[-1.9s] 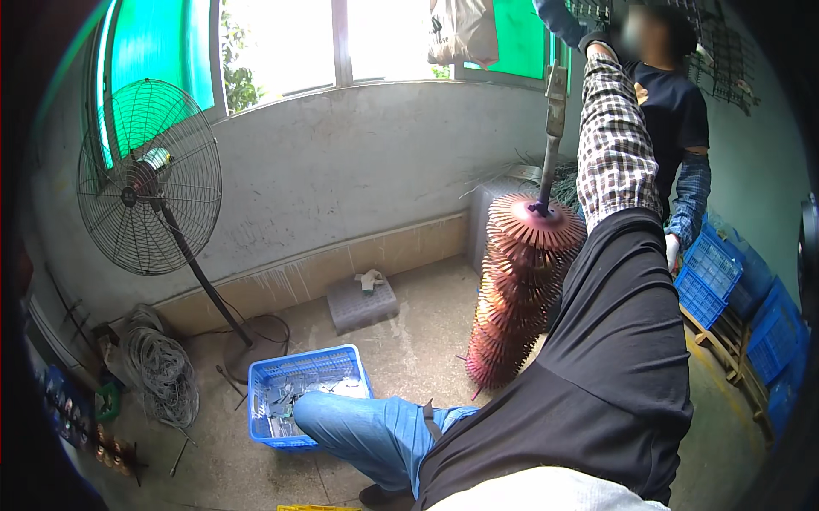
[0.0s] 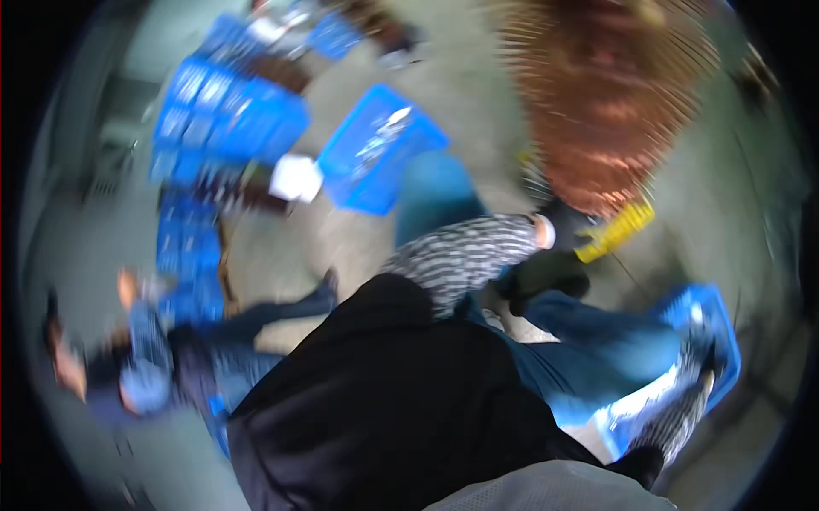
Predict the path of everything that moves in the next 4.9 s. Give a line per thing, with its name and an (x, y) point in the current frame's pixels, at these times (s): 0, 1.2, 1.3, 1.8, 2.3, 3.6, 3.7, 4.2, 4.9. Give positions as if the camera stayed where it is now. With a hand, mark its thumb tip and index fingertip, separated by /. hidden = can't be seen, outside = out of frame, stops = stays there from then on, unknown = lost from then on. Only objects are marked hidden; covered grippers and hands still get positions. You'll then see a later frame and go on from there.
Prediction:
copper-coloured tiered spoke rack: (601, 96) (563, 153) (545, 152) (574, 198) (574, 198) (574, 198) (574, 198) (575, 197) (572, 176)
flat silver metal plate: hidden (697, 393) (699, 355) (590, 290) (580, 311) (602, 303) (604, 304) (594, 267) (580, 256)
flat silver metal plate: hidden hidden hidden hidden hidden (518, 313) (519, 313) (528, 293) (547, 283)
left hand: (593, 237)/(605, 221) (547, 264)/(561, 246) (542, 271)/(557, 251) (552, 267)/(568, 270) (568, 282)/(585, 291) (541, 284)/(538, 303) (544, 285)/(540, 305) (552, 283)/(549, 271) (564, 274)/(568, 246)
right hand: (722, 306)/(726, 303) (697, 386)/(705, 380) (699, 373)/(705, 363) (611, 319)/(622, 296) (599, 326)/(607, 306) (601, 324)/(601, 314) (602, 325)/(603, 314) (594, 283)/(600, 282) (581, 270)/(581, 275)

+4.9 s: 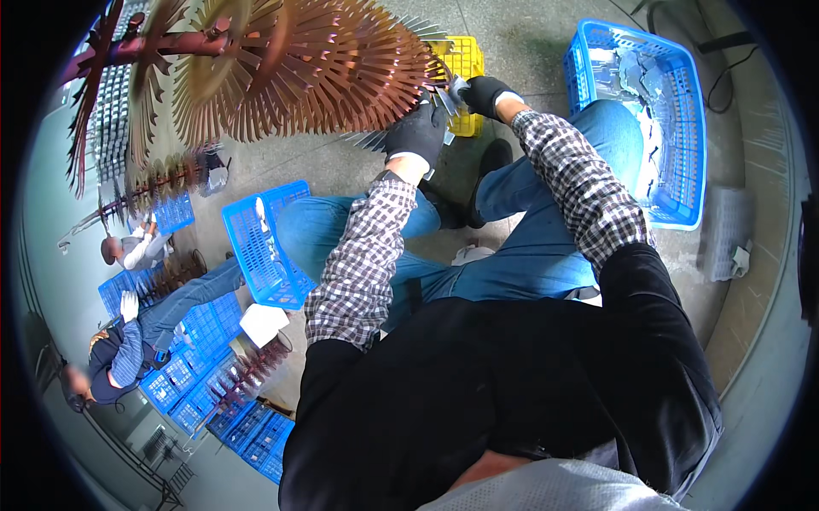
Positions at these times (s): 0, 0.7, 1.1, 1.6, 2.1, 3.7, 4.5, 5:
copper-coloured tiered spoke rack: (288, 66) (285, 66) (288, 66) (292, 66) (293, 69) (352, 87) (307, 78) (303, 74)
flat silver metal plate: (445, 133) hidden hidden hidden hidden hidden (441, 128) (447, 157)
left hand: (443, 112)/(425, 94) (446, 109)/(424, 91) (446, 107)/(426, 90) (442, 108)/(427, 97) (444, 104)/(428, 86) (439, 97)/(433, 87) (434, 115)/(424, 111) (425, 130)/(427, 112)
right hand: (467, 96)/(477, 99) (463, 97)/(473, 101) (465, 96)/(474, 102) (469, 97)/(476, 100) (468, 97)/(476, 101) (463, 99)/(470, 98) (476, 103)/(474, 93) (470, 143)/(461, 130)

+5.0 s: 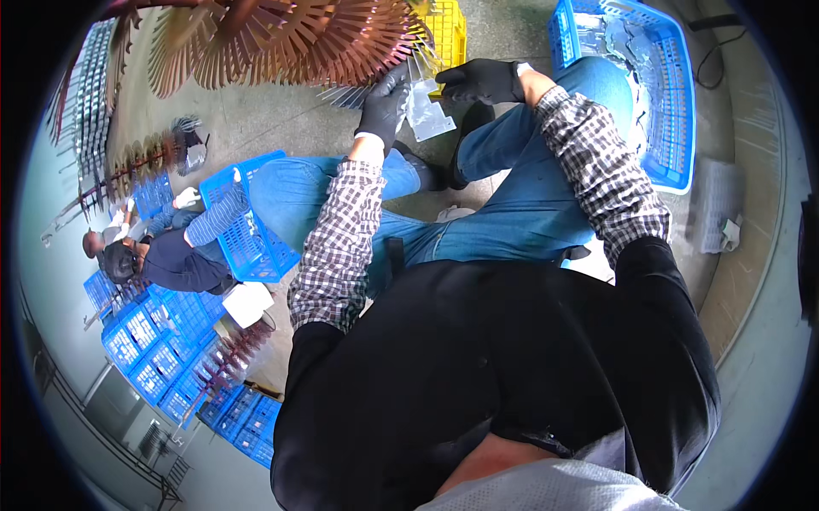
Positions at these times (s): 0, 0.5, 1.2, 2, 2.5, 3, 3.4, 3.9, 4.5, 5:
copper-coloured tiered spoke rack: (282, 33) (282, 33) (268, 32) (266, 35) (268, 34) (270, 32) (270, 31) (270, 38) (287, 52) (300, 53)
flat silver metal plate: (427, 112) (432, 103) (436, 41) (440, 43) (447, 42) (440, 45) stops
left hand: (405, 86)/(407, 69) (420, 85)/(424, 79) (436, 56)/(406, 44) (431, 53)/(413, 52) (423, 54)/(407, 39) (425, 55)/(409, 35) (425, 55)/(411, 40) (424, 55)/(408, 35) (420, 48)/(413, 34) (417, 43)/(411, 30)
right hand: (451, 97)/(441, 86) (455, 105)/(445, 83) (453, 49)/(459, 52) (450, 55)/(455, 58) (458, 56)/(464, 56) (445, 50)/(457, 61) (443, 55)/(452, 60) (450, 55)/(456, 57) (444, 55)/(451, 56) (443, 52)/(450, 54)

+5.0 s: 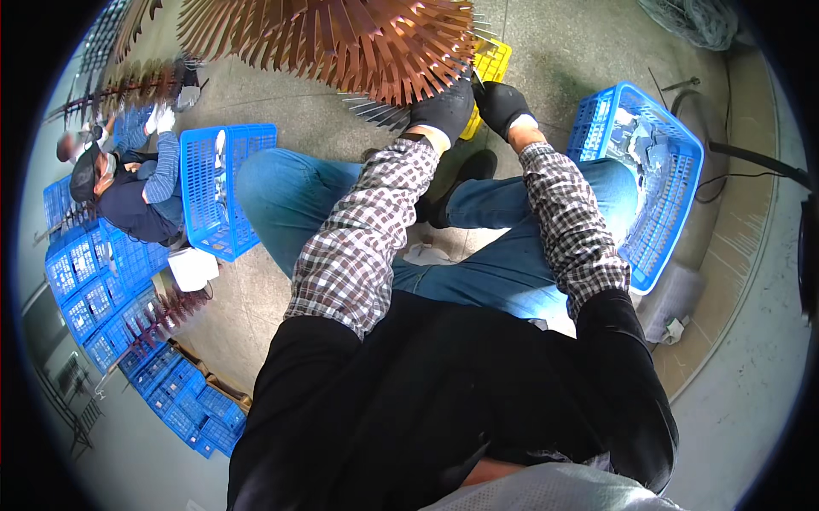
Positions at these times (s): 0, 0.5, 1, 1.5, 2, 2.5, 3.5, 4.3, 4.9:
copper-coloured tiered spoke rack: (346, 38) (364, 9) outside outside outside outside (353, 5) (336, 1) (332, 19)
flat silver metal plate: hidden hidden hidden (643, 148) (677, 150) (515, 117) (488, 83) (484, 82) (482, 79)
left hand: (464, 79)/(463, 63) (480, 95)/(473, 93) (479, 109)/(472, 87) (470, 99)/(471, 65) (487, 136)/(491, 105) (488, 107)/(498, 105) (488, 133)/(491, 108) (487, 115)/(478, 84) (484, 93)/(477, 68)
right hand: (480, 94)/(484, 97) (493, 96)/(498, 96) (642, 160)/(663, 151) (644, 169)/(651, 161) (694, 176)/(678, 167) (545, 126)/(534, 121) (499, 109)/(503, 105) (493, 101)/(495, 99) (490, 93)/(494, 93)

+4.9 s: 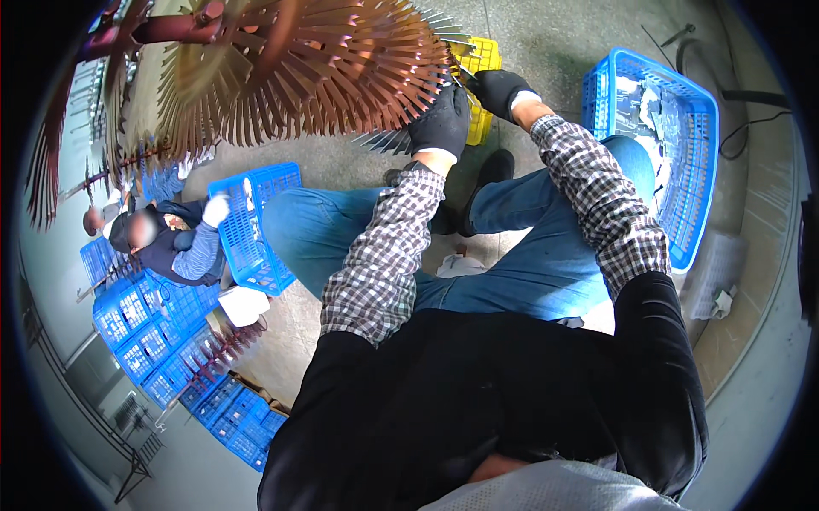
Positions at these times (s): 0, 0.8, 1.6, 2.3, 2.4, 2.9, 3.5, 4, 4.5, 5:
copper-coloured tiered spoke rack: (301, 64) (308, 66) (318, 58) (308, 55) (307, 56) (327, 43) (313, 42) stops
flat silver metal plate: hidden hidden hidden (656, 115) (654, 117) (667, 116) (606, 78) (490, 93) (488, 67) (467, 68)
left hand: (462, 91)/(449, 70) (466, 85)/(453, 70) (457, 94)/(451, 98) (463, 112)/(449, 82) (464, 114)/(450, 84) (475, 123)/(468, 91) (530, 96)/(536, 85) (493, 97)/(502, 97) (479, 110)/(481, 95) (471, 115)/(460, 91)
right hand: (476, 89)/(482, 87) (475, 90)/(481, 88) (473, 97)/(476, 92) (666, 135)/(672, 119) (661, 137)/(666, 127) (679, 123)/(680, 134) (650, 101)/(637, 91) (502, 114)/(509, 97) (501, 79)/(505, 81) (479, 74)/(484, 79)

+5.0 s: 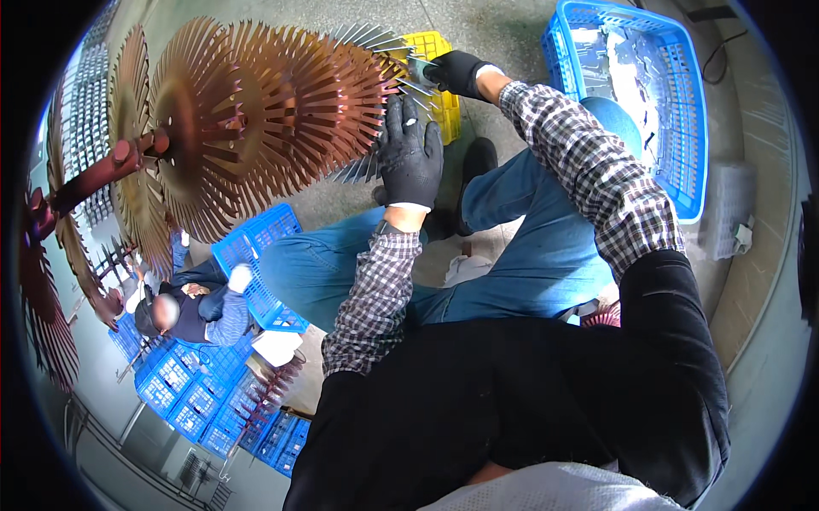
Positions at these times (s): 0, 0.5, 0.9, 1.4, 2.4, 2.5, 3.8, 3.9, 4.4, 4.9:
copper-coloured tiered spoke rack: (250, 118) (248, 116) (245, 115) (240, 127) (254, 130) (235, 134) (240, 123) (240, 123) (240, 123) (262, 103)
flat silver metal plate: hidden hidden hidden hidden hidden hidden (598, 22) (529, 40) (448, 71) (414, 66)
left hand: (435, 126)/(415, 103) (427, 117)/(401, 94) (421, 99)/(392, 78) (412, 88)/(391, 72) (401, 99)/(392, 90) (402, 99)/(386, 85) (450, 131)/(438, 107) (458, 118)/(452, 97) (431, 113)/(442, 106) (424, 132)/(424, 115)
right hand: (434, 73)/(441, 76) (436, 79)/(436, 76) (436, 81)/(434, 79) (424, 80)/(428, 76) (415, 89)/(418, 87) (411, 91)/(415, 89) (619, 28)/(616, 35) (567, 36)/(566, 39) (459, 72)/(468, 90) (427, 71)/(438, 73)

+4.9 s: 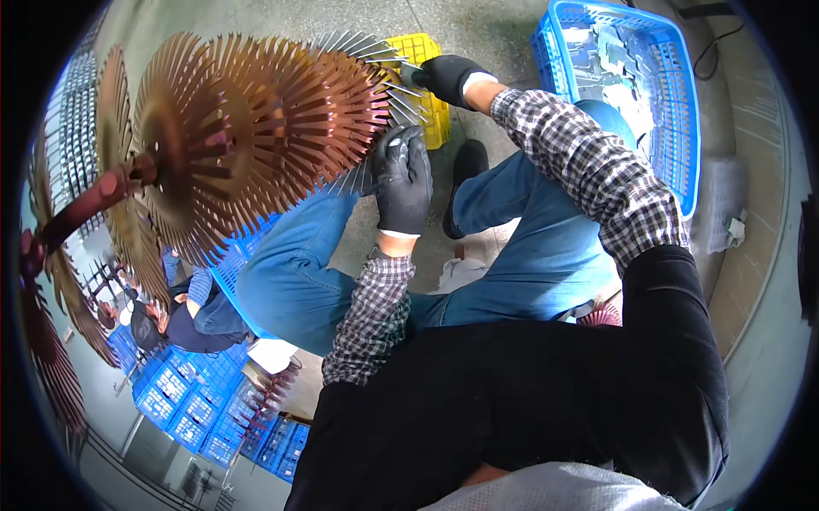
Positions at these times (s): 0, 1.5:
left hand: (423, 147)/(422, 129) (419, 129)/(395, 109)

